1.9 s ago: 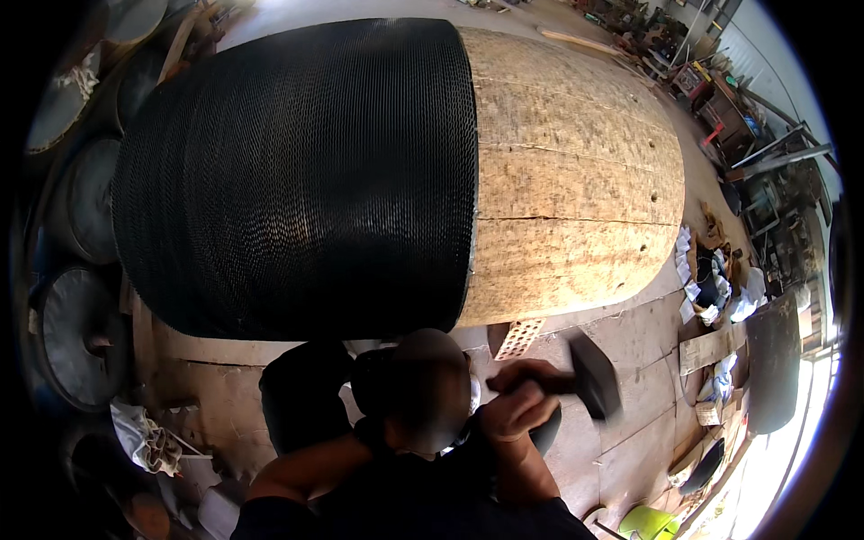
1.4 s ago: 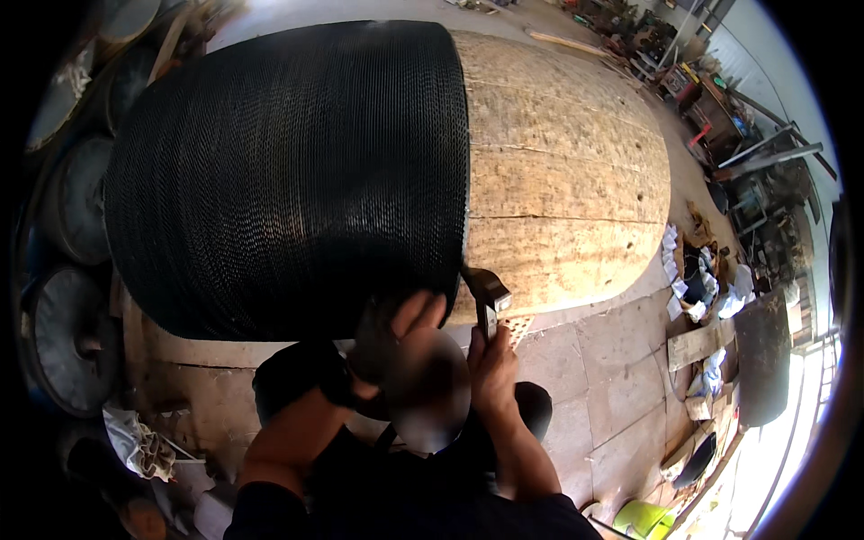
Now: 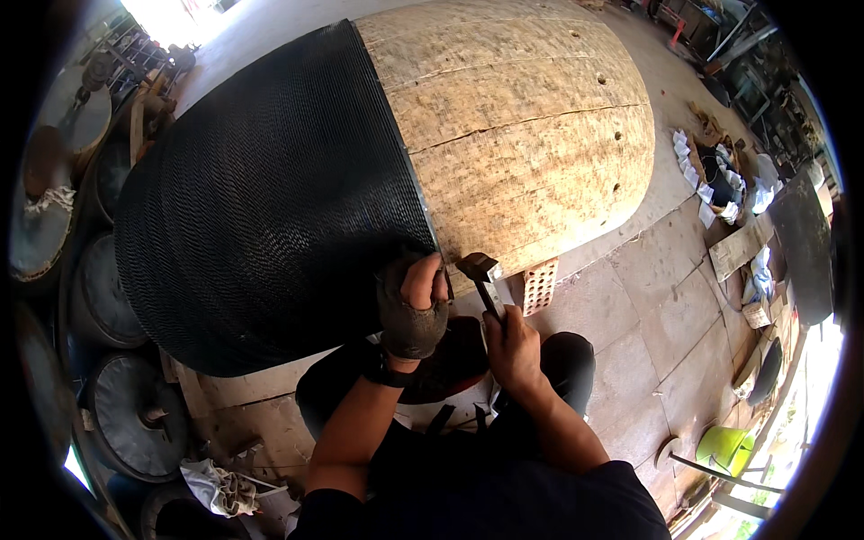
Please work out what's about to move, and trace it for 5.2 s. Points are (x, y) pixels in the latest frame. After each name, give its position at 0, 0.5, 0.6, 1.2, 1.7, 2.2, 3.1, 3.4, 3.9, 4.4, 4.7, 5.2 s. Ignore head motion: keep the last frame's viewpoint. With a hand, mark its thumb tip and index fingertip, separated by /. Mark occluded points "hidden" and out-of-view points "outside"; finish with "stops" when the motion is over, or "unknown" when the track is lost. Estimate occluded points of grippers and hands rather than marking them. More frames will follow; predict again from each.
hammer: (486, 288) (490, 291) (486, 285) (510, 289) (546, 317) (495, 293) (494, 296) (497, 307) (499, 304) (499, 298) (499, 293) (553, 330)
left hand: (435, 275)/(438, 256) (443, 270)/(437, 236) (442, 268)/(437, 234) (475, 372)/(467, 358) (484, 374)/(480, 363) (479, 360)/(468, 331) (385, 279)/(394, 263) (453, 307)/(456, 288) (458, 296)/(453, 272) (489, 379)/(488, 356) (490, 393)/(487, 382) (490, 387)/(487, 377)
right hand: (488, 319)/(500, 312) (490, 319)/(499, 309) (489, 317)/(498, 308) (502, 321)/(505, 314) (496, 327)/(503, 321) (501, 319)/(501, 316) (491, 320)/(504, 312) (497, 339)/(507, 335) (496, 338)/(508, 328) (502, 330)/(508, 330) (500, 327)/(506, 323) (531, 355)/(521, 351)

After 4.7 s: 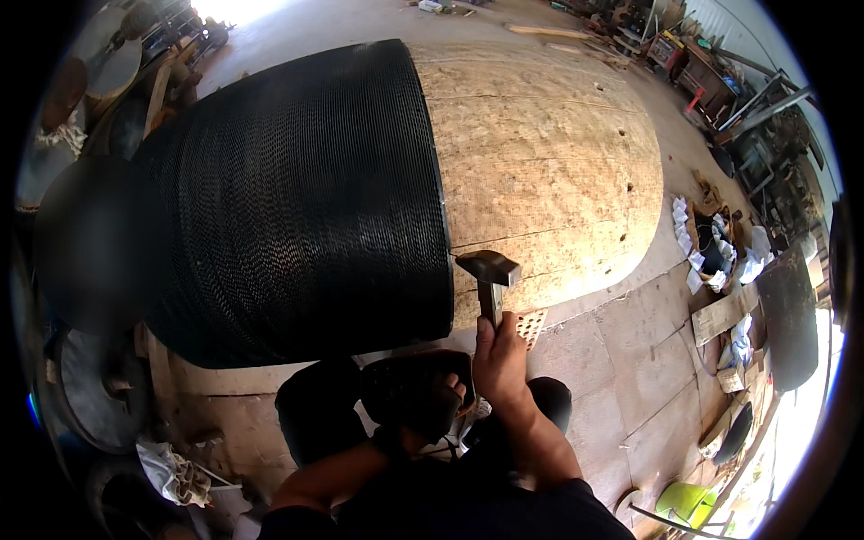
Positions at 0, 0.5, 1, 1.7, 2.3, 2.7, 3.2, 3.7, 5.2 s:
hammer: (490, 288) (549, 325) (491, 280) (508, 288) (487, 321) (487, 321) (490, 319) (537, 358) (502, 333)
left hand: (458, 407)/(457, 395) (461, 396)/(459, 386) (443, 342)/(450, 328) (374, 254)/(389, 227) (444, 304)/(457, 273) (452, 300)/(455, 257) (461, 389)/(464, 364) (464, 410)/(458, 407) (405, 283)/(414, 269)
right hand: (485, 325)/(491, 323) (521, 349)/(508, 346) (484, 316)/(497, 320) (499, 328)/(501, 327) (483, 357)/(496, 351) (486, 354)/(494, 346) (495, 355)/(498, 350) (518, 375)/(512, 374) (496, 365)/(502, 364)

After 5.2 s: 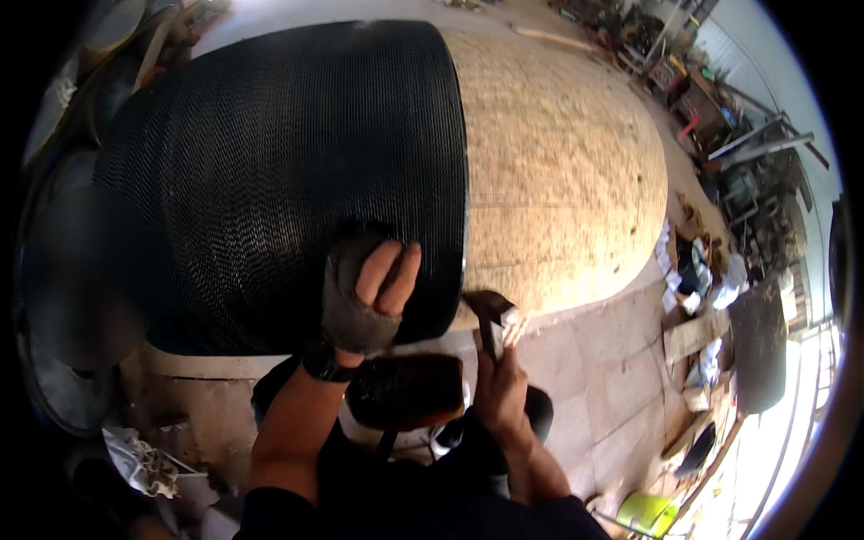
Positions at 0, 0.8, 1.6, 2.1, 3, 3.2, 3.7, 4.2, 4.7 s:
hammer: (491, 325) (522, 332) (585, 313) (525, 252) (494, 355) (495, 353) (494, 354) (490, 345) (486, 347)
large wooden barrel half wrapped in black cord: (394, 186) (397, 182) (398, 182) (396, 182) (398, 204) (400, 206) (402, 214) stops
left hand: (403, 265)/(417, 251) (396, 263)/(422, 244) (404, 260)/(420, 238) (404, 258)/(419, 236) (381, 236)/(412, 212) (391, 236)/(419, 208) (456, 330)/(478, 303) (464, 324)/(476, 288) (459, 404)/(463, 377)
right hand: (483, 357)/(489, 357) (499, 362)/(504, 359) (552, 324)/(533, 319) (509, 293)/(518, 296) (483, 387)/(502, 374) (485, 390)/(500, 378) (488, 390)/(497, 380) (490, 380)/(495, 374) (489, 380)/(494, 373)

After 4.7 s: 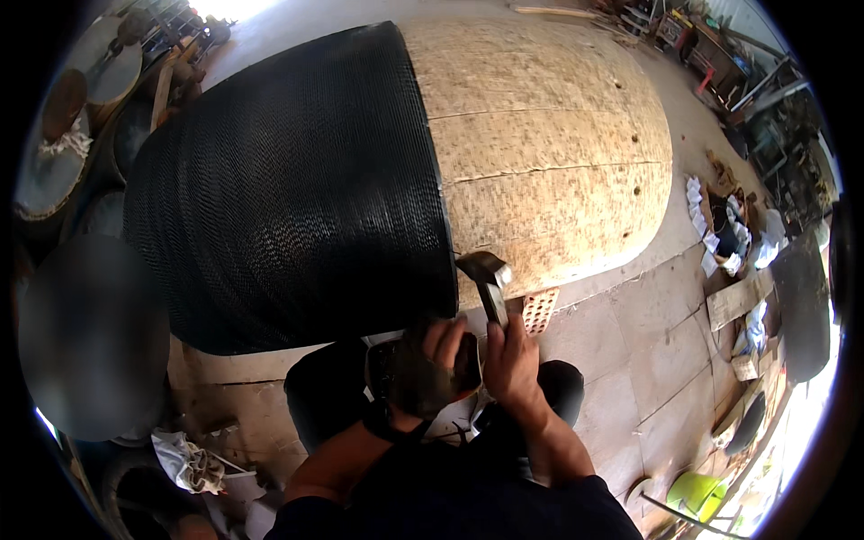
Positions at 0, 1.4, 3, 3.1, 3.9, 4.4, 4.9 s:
hammer: (490, 290) (549, 323) (507, 317) (505, 324) (491, 318) (493, 315) (556, 362)
large wooden barrel half wrapped in black cord: (397, 181) (397, 181) (398, 191) (404, 201) stops
left hand: (464, 354)/(462, 320) (447, 335)/(448, 324) (372, 244)/(386, 215) (405, 278)/(412, 247) (461, 295)/(460, 259) (466, 365)/(463, 338) (475, 388)/(467, 379)
right hand: (496, 326)/(502, 320) (514, 337)/(518, 337) (500, 350)/(509, 346) (497, 357)/(505, 353) (489, 353)/(501, 343) (497, 355)/(506, 346) (510, 365)/(510, 361)

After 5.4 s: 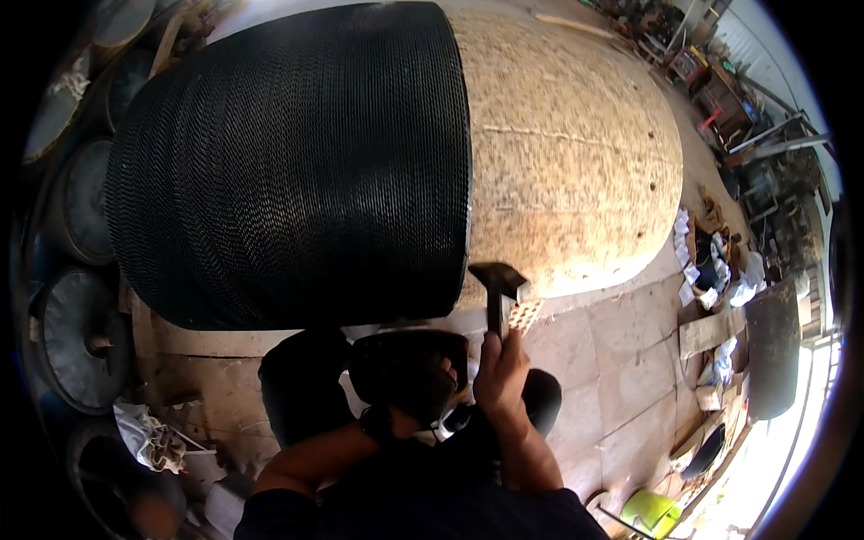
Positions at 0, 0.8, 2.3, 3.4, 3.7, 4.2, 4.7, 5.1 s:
hammer: (498, 298) (514, 313) (486, 340) (521, 360) (531, 373) (491, 333) (528, 368) (490, 324)
left hand: (451, 385)/(446, 377) (422, 284)/(430, 275) (442, 316)/(462, 293) (457, 337)/(458, 304) (446, 402)/(445, 386) (455, 404)/(448, 389) (448, 397)/(448, 377) (438, 355)/(430, 334)
right hand: (496, 343)/(493, 348) (489, 335)/(496, 332) (475, 373)/(488, 366) (495, 377)/(509, 363) (491, 375)/(500, 369) (488, 370)/(490, 366) (497, 367)/(496, 363) (487, 357)/(495, 348)

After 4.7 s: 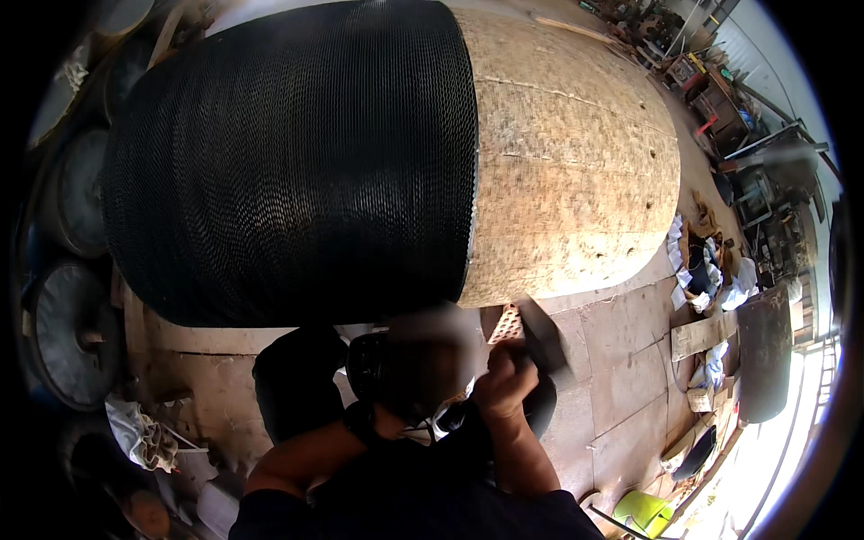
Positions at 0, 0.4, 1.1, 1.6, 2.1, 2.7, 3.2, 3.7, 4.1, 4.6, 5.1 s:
hammer: (532, 346) (492, 300) (502, 306) (497, 301) (492, 344) (486, 343) (493, 350) (491, 350) (525, 387) (485, 337) (524, 379)
large wooden barrel half wrapped in black cord: (405, 162) (405, 162) (405, 163) (407, 176) (408, 193) stops
left hand: (446, 380)/(445, 359) (439, 327)/(431, 303) (397, 248)/(405, 227) (388, 235)/(410, 210) (443, 310)/(456, 288) (452, 325)/(473, 299) (466, 321)/(470, 288) (438, 399)/(437, 384) (444, 400)/(441, 393) (447, 394)/(452, 379) (418, 286)/(429, 283)
right hand: (499, 344)/(498, 341) (489, 335)/(497, 325) (489, 340)/(503, 329) (485, 337)/(499, 331) (479, 375)/(491, 369) (476, 376)/(484, 369) (484, 375)/(493, 367) (486, 379)/(492, 367) (492, 386)/(496, 379) (488, 371)/(491, 366) (493, 380)/(495, 375)

